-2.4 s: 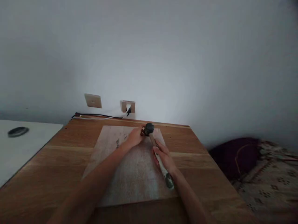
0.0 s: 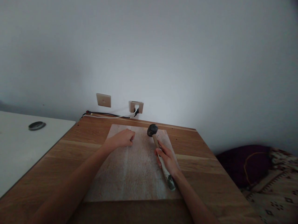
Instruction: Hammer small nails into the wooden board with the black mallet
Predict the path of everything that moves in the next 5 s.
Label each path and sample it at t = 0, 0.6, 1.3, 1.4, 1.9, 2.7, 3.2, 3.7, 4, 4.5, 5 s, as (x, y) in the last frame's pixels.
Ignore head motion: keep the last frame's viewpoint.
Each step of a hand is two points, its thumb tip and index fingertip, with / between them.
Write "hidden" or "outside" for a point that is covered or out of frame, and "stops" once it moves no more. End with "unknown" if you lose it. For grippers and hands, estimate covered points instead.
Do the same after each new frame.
black mallet: (160, 155) (160, 155) (160, 154) (160, 152) (153, 152) (152, 152) (152, 152) (152, 153) (151, 153) (151, 151) (147, 152)
small nail: hidden hidden hidden hidden hidden hidden (135, 140) (137, 130) stops
left hand: (129, 143)/(131, 142) (139, 134)/(142, 136) (142, 136)/(144, 133) (141, 135)/(145, 132) (141, 135)/(145, 129) (140, 136)/(144, 128) (133, 141)/(133, 140) (133, 133)/(135, 134) (135, 134)/(138, 134) (136, 133)/(138, 133) (137, 134)/(138, 131)
right hand: (156, 148)/(154, 140) (156, 148)/(153, 140) (156, 147)/(152, 140) (155, 145)/(152, 138) (149, 145)/(148, 136) (148, 146)/(147, 136) (148, 146)/(147, 136) (148, 147)/(146, 137) (147, 146)/(146, 137) (147, 144)/(145, 135) (143, 145)/(143, 136)

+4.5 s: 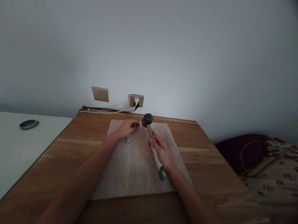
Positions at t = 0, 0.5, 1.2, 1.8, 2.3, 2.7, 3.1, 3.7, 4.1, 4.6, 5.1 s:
black mallet: (154, 146) (150, 147) (149, 147) (149, 147) (149, 147) (149, 147) (149, 147) (145, 146) (142, 148) stops
small nail: hidden hidden hidden (131, 137) (135, 125) (134, 124) (134, 125) (133, 125) (133, 125) hidden hidden
small nail: hidden hidden hidden hidden hidden hidden hidden hidden hidden (128, 137) (127, 130)
left hand: (137, 128)/(139, 127) (137, 129)/(139, 126) (137, 129)/(140, 122) (129, 138)/(130, 138) (133, 127)/(135, 127) (131, 127)/(134, 127) (131, 128)/(133, 128) (133, 129)/(134, 128) (132, 129)/(136, 122) (127, 136)/(125, 135) (123, 132)/(124, 132)
right hand: (149, 139)/(147, 130) (146, 140)/(145, 130) (144, 141)/(143, 132) (145, 141)/(144, 131) (145, 141)/(144, 131) (146, 141)/(144, 131) (145, 141)/(143, 131) (140, 139)/(137, 133) (138, 141)/(137, 132) stops

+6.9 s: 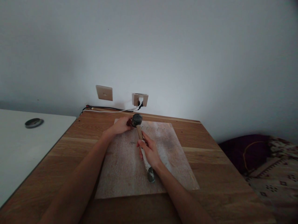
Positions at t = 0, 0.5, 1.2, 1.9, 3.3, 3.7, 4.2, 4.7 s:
black mallet: (142, 146) (143, 146) (146, 145) (145, 145) (137, 146) (137, 146) (156, 157) (155, 163)
small nail: (133, 142) (133, 142) (133, 139) (128, 125) (125, 124) (125, 124) (128, 127) (128, 127)
left hand: (132, 128)/(135, 121) (129, 128)/(133, 123) (130, 139)/(132, 140) (125, 127)/(127, 129) (128, 128)/(132, 122) (128, 128)/(132, 121) (124, 105)/(124, 110) (128, 155)/(129, 148)
right hand: (138, 140)/(136, 130) (139, 139)/(137, 131) (143, 137)/(142, 128) (141, 139)/(140, 130) (132, 141)/(129, 132) (132, 141)/(130, 131) (149, 153)/(149, 152) (153, 157)/(152, 152)

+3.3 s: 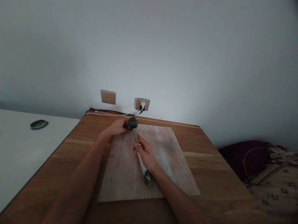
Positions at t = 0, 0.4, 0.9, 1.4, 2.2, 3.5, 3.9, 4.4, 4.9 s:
black mallet: (139, 149) (138, 150) (157, 161) (157, 167) (166, 172) stops
wooden board: (146, 159) (146, 159) (146, 159) (146, 159) (183, 162) (152, 161) (151, 164) stops
left hand: (130, 131)/(134, 126) (130, 132)/(134, 124) (128, 109)/(127, 114) (131, 158)/(131, 151) (161, 188)/(162, 171) (124, 170)/(129, 163) (133, 134)/(137, 133) (136, 126)/(134, 128) (140, 134)/(139, 136)
right hand: (134, 144)/(132, 135) (135, 144)/(133, 134) (151, 157)/(151, 156) (154, 161)/(154, 156) (212, 183)/(210, 173) (194, 157)/(189, 154) (166, 133)/(168, 134) (163, 134)/(167, 138) (173, 126)/(170, 133)

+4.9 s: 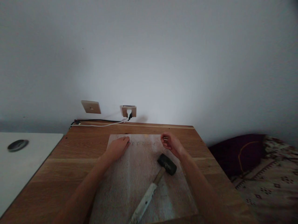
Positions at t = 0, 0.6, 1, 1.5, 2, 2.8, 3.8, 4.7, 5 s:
wooden board: (140, 174) (140, 174) (140, 174) (140, 174) (140, 174) (140, 174) (119, 167) (95, 165) (99, 167)
left hand: (128, 144)/(128, 145) (127, 136)/(128, 141) (134, 142)/(133, 144) (138, 142)/(136, 145) (141, 136)/(142, 139) (145, 152)/(147, 156) (80, 199)/(90, 191) (28, 202)/(42, 189) (33, 202)/(46, 184)
right hand: (162, 133)/(160, 140) (154, 132)/(153, 138) (142, 142)/(146, 146) (154, 132)/(155, 140) (148, 141)/(149, 146) (168, 160)/(163, 154) (158, 181)/(156, 169) (129, 182)/(127, 169) (134, 178)/(133, 168)

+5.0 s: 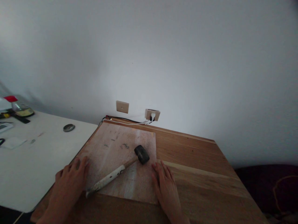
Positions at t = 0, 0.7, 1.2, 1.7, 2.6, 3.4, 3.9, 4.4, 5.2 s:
black mallet: (122, 168) (174, 191) (211, 203) (208, 199) (214, 196) (213, 183) (210, 182) (208, 182) (206, 187)
wooden board: (123, 157) (160, 175) (157, 174) stops
left hand: (80, 170)/(86, 160) (138, 171)/(142, 168) (167, 165)/(167, 164) (165, 164)/(166, 162) (178, 153)/(181, 152) (178, 153)/(182, 149) (178, 154)/(182, 149) (170, 151)/(174, 149) (168, 156)/(171, 158)
right hand: (153, 175)/(152, 166) (173, 186)/(170, 180) (192, 191)/(195, 189) (190, 188)/(190, 177) (198, 188)/(194, 178) (196, 174)/(191, 167) unknown

